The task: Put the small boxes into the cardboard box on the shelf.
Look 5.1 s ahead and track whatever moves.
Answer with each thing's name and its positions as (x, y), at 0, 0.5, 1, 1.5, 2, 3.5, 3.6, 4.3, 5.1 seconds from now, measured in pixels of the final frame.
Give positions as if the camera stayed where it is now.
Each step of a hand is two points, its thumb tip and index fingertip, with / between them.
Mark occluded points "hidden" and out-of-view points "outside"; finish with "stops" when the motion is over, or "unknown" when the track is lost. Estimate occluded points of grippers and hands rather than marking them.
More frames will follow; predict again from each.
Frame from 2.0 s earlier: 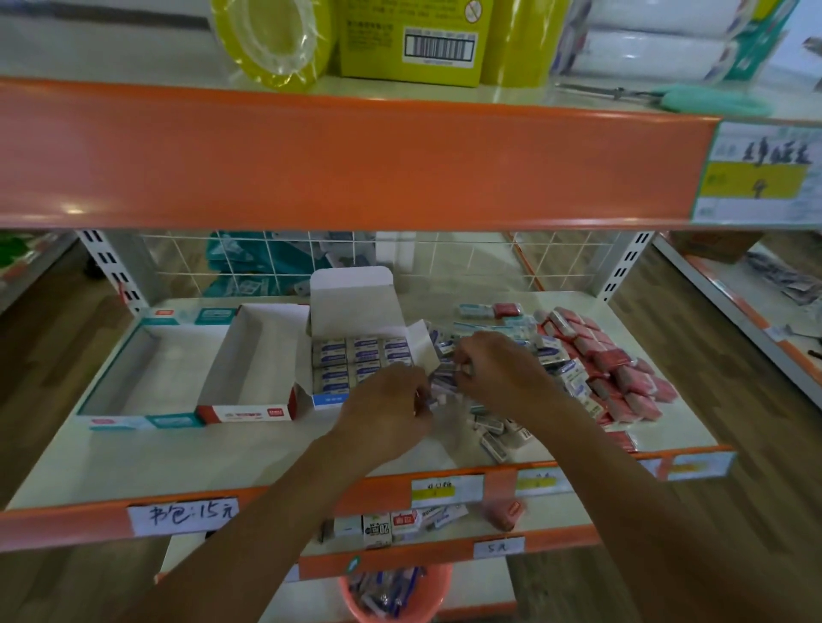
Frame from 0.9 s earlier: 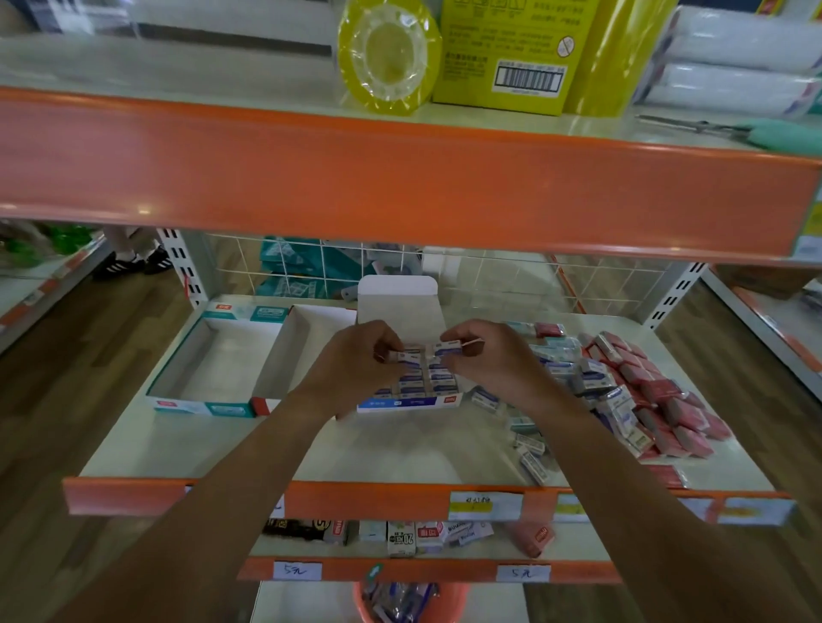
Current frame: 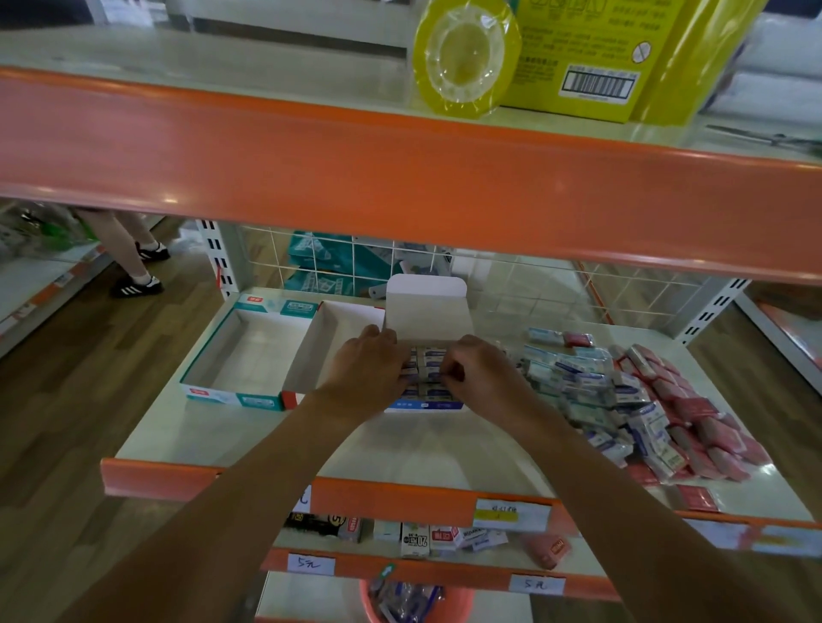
small blue-and-white eraser box: hidden hidden hidden hidden hidden (573, 435) (570, 425) (489, 368) (412, 384)
small blue-and-white eraser box: hidden hidden hidden hidden hidden hidden (605, 399) (519, 365) (446, 384)
left hand: (417, 365)/(408, 348) (415, 367)/(410, 348) (434, 357)/(425, 339) (547, 406)/(540, 404) (564, 466)/(570, 475) (567, 439)/(567, 437) (565, 430)/(563, 426) (496, 380)/(501, 352) (414, 382)/(414, 358)
right hand: (445, 377)/(445, 376) (443, 375)/(443, 374) (458, 360)/(458, 359) (567, 393)/(562, 378) (601, 444)/(597, 430) (617, 402)/(610, 404) (613, 396)/(602, 386) (532, 359)/(521, 353) (458, 370)/(457, 373)

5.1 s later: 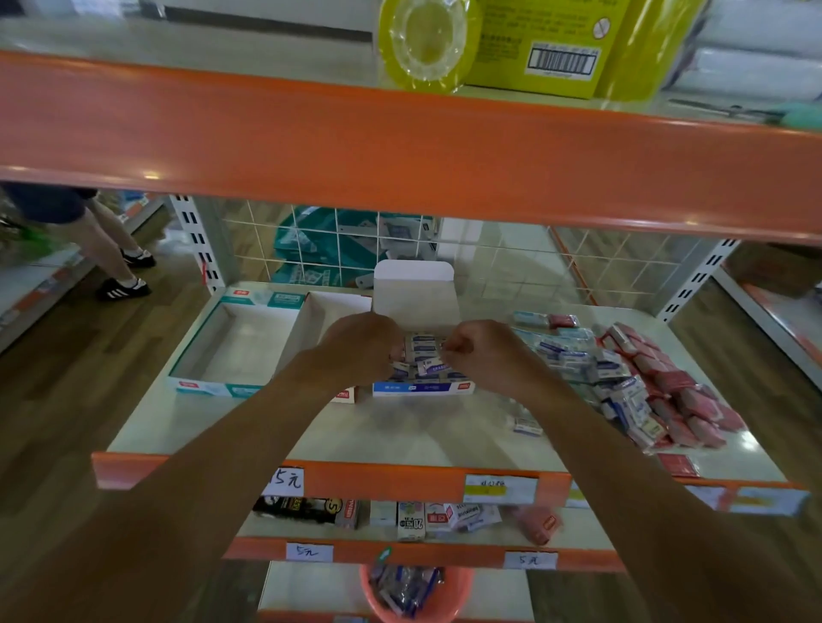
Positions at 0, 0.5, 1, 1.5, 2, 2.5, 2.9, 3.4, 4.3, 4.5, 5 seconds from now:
small blue-and-white eraser box: hidden hidden hidden hidden hidden hidden hidden (583, 355) (486, 315) (457, 335) (404, 369)
small blue-and-white eraser box: hidden hidden hidden hidden hidden hidden hidden (605, 356) (529, 313) (491, 326) (437, 356)
left hand: (402, 367)/(401, 344) (399, 362)/(395, 341) (399, 362)/(396, 342) (400, 365)/(394, 345) (406, 352)/(400, 330) (507, 330)/(493, 331) (567, 346)/(558, 342) (589, 359)/(585, 352) (500, 328)/(502, 313) (454, 333)/(456, 326) (410, 359)/(403, 346)
right hand: (444, 353)/(443, 356) (437, 358)/(437, 363) (428, 372)/(433, 361) (425, 370)/(431, 360) (423, 356)/(429, 348) (531, 339)/(535, 332) (608, 359)/(599, 345) (606, 360)/(600, 345) (523, 314)/(530, 309) (498, 317)/(501, 314) (442, 344)/(449, 343)

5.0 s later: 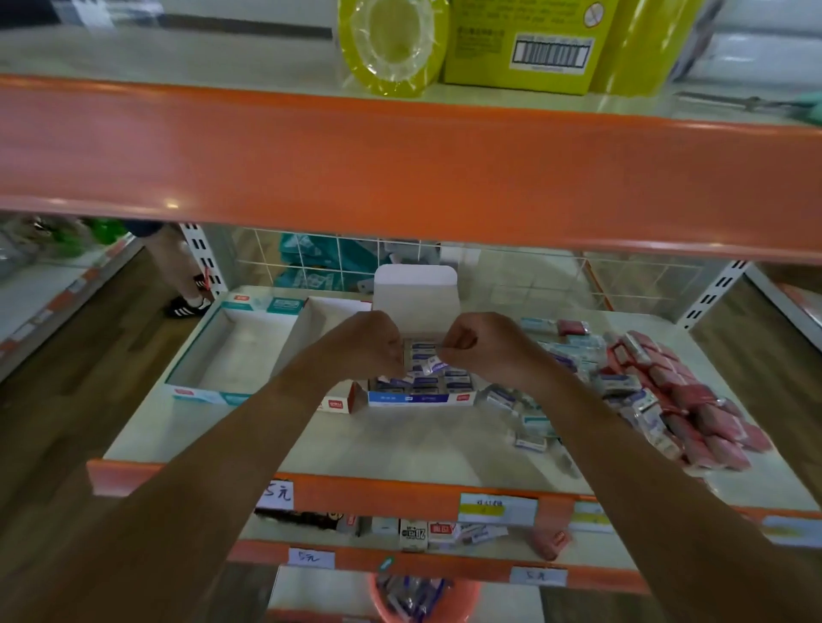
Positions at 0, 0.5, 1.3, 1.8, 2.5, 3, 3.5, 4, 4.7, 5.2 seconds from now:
small blue-and-white eraser box: (434, 366) (427, 381) (421, 383) (420, 384) hidden hidden hidden hidden hidden hidden
small blue-and-white eraser box: hidden hidden hidden hidden hidden hidden (545, 367) (553, 338) (452, 322) (433, 326)
small blue-and-white eraser box: hidden hidden hidden hidden hidden (562, 360) (566, 368) (560, 326) (468, 322) (451, 325)
left hand: (407, 369)/(400, 355) (397, 378)/(400, 347) (397, 377)/(398, 357) (398, 379)/(395, 361) (474, 341)/(464, 337) (530, 362)/(525, 356) (548, 371)/(546, 355) (566, 338)/(550, 337) (459, 327)/(446, 324) (443, 337)/(434, 333)
right hand: (439, 354)/(447, 353) (437, 371)/(439, 372) (421, 382)/(425, 369) (418, 383)/(425, 363) (488, 350)/(492, 347) (564, 368)/(564, 356) (560, 379)/(561, 359) (555, 316)/(563, 316) (458, 297)/(467, 306) (443, 331)/(444, 321)

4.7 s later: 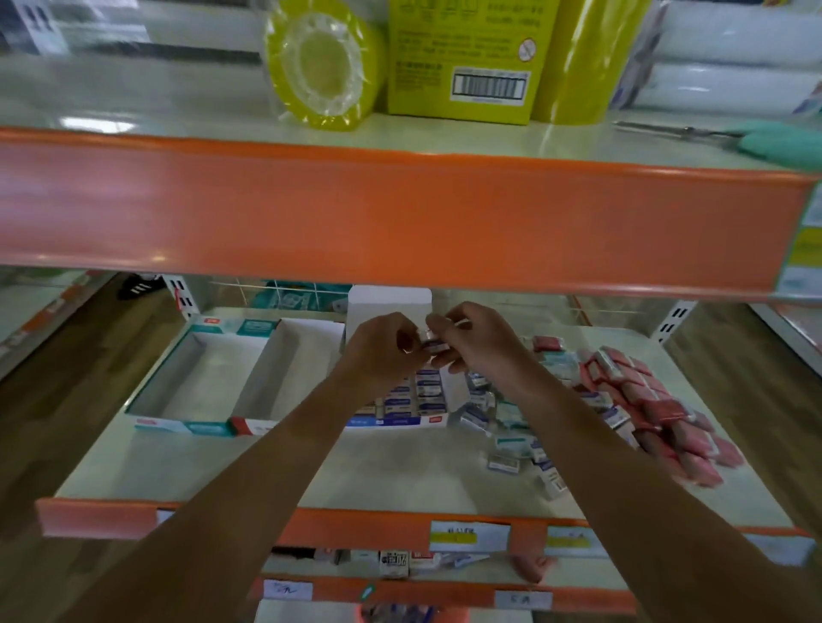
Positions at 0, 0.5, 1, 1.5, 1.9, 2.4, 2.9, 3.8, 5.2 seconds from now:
small blue-and-white eraser box: (423, 343) (404, 347) (407, 370) (406, 376) (412, 371) (421, 367) (403, 371) hidden hidden
small blue-and-white eraser box: (438, 343) (422, 346) (429, 360) (420, 362) (424, 358) (438, 364) (426, 367) hidden hidden
left hand: (430, 348)/(417, 345) (413, 358)/(405, 354) (400, 370)/(394, 357) (400, 383)/(393, 370) (412, 377)/(400, 364) (426, 366)/(411, 359) (408, 372)/(409, 361) (495, 432)/(496, 429) (433, 402)/(450, 390)
right hand: (428, 318)/(438, 326) (413, 352)/(414, 342) (429, 354)/(435, 345) (424, 362)/(432, 355) (434, 358)/(432, 358) (428, 377)/(436, 365) (425, 370)/(426, 362) (529, 407)/(523, 390) (471, 375)/(480, 375)

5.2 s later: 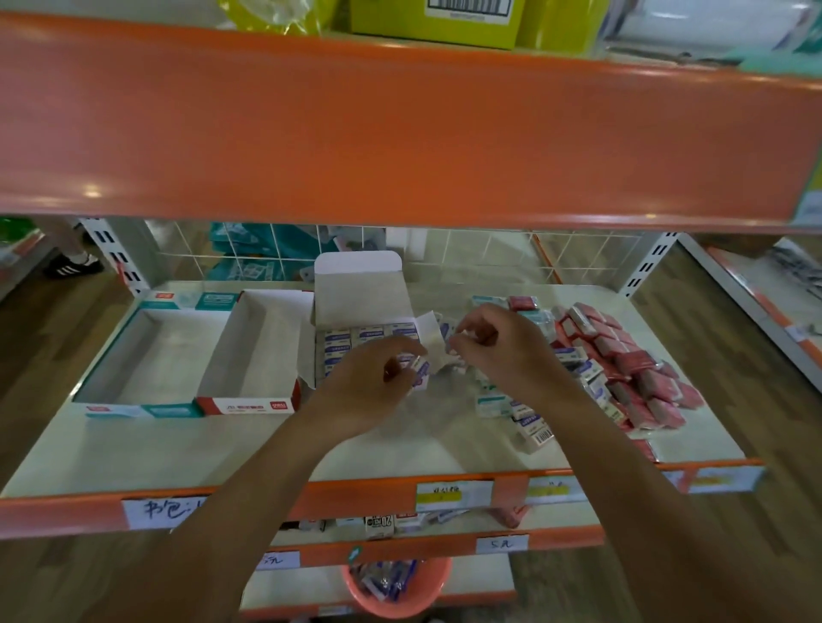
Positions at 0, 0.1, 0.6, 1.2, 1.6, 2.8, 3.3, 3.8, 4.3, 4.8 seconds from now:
small blue-and-white eraser box: (414, 366) (400, 356) (371, 340) (370, 359) (379, 356) (399, 356) (399, 355) (399, 349) hidden hidden
small blue-and-white eraser box: (453, 337) (447, 333) (416, 338) (404, 350) (404, 348) (411, 342) (409, 341) (412, 338) hidden hidden
left hand: (413, 367)/(430, 353) (404, 364)/(413, 348) (383, 354)/(377, 327) (377, 369)/(375, 355) (377, 362)/(372, 349) (420, 356)/(395, 350) (408, 354)/(394, 352) (414, 345)/(401, 343) (498, 329)/(490, 330) (572, 376)/(569, 369)
right hand: (450, 337)/(459, 336) (443, 330)/(457, 334) (421, 346)/(420, 333) (407, 353)/(407, 343) (407, 345)/(406, 344) (421, 339)/(417, 343) (418, 354)/(415, 343) (414, 340)/(419, 337) (522, 337)/(517, 335) (585, 379)/(573, 363)

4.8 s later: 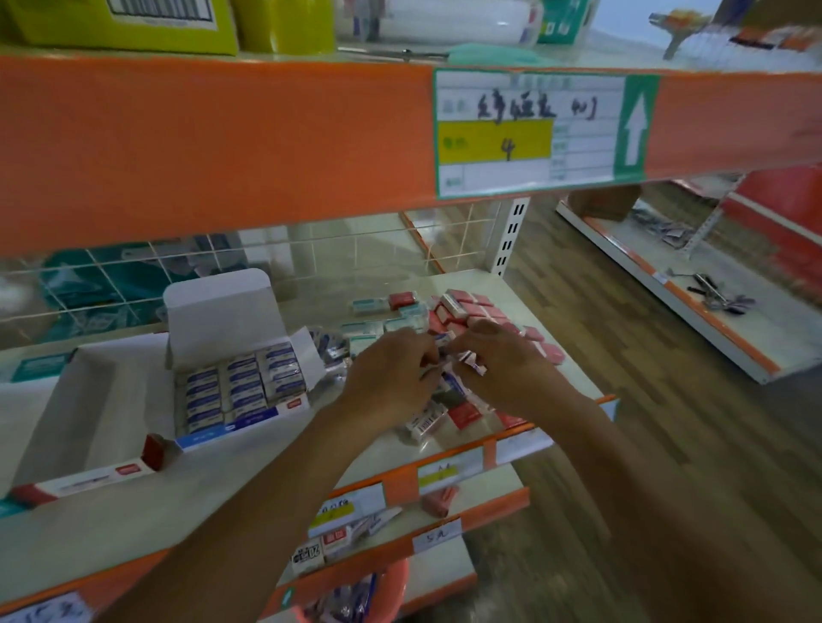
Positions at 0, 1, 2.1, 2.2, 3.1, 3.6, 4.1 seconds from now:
small blue-and-white eraser box: hidden (453, 381) (312, 342) (293, 342) (217, 372) stops
small blue-and-white eraser box: hidden (466, 354) (364, 330) (340, 332) (272, 376) (278, 374) (272, 365)
left hand: (440, 362)/(438, 355) (466, 380)/(457, 360) (315, 344)/(307, 349) (291, 349)/(284, 350) (223, 377)/(212, 365) stops
right hand: (455, 361)/(443, 348) (481, 355)/(466, 340) (375, 328)/(361, 325) (355, 330)/(337, 319) (280, 381)/(284, 374) (280, 390)/(287, 384) (278, 376)/(286, 376)

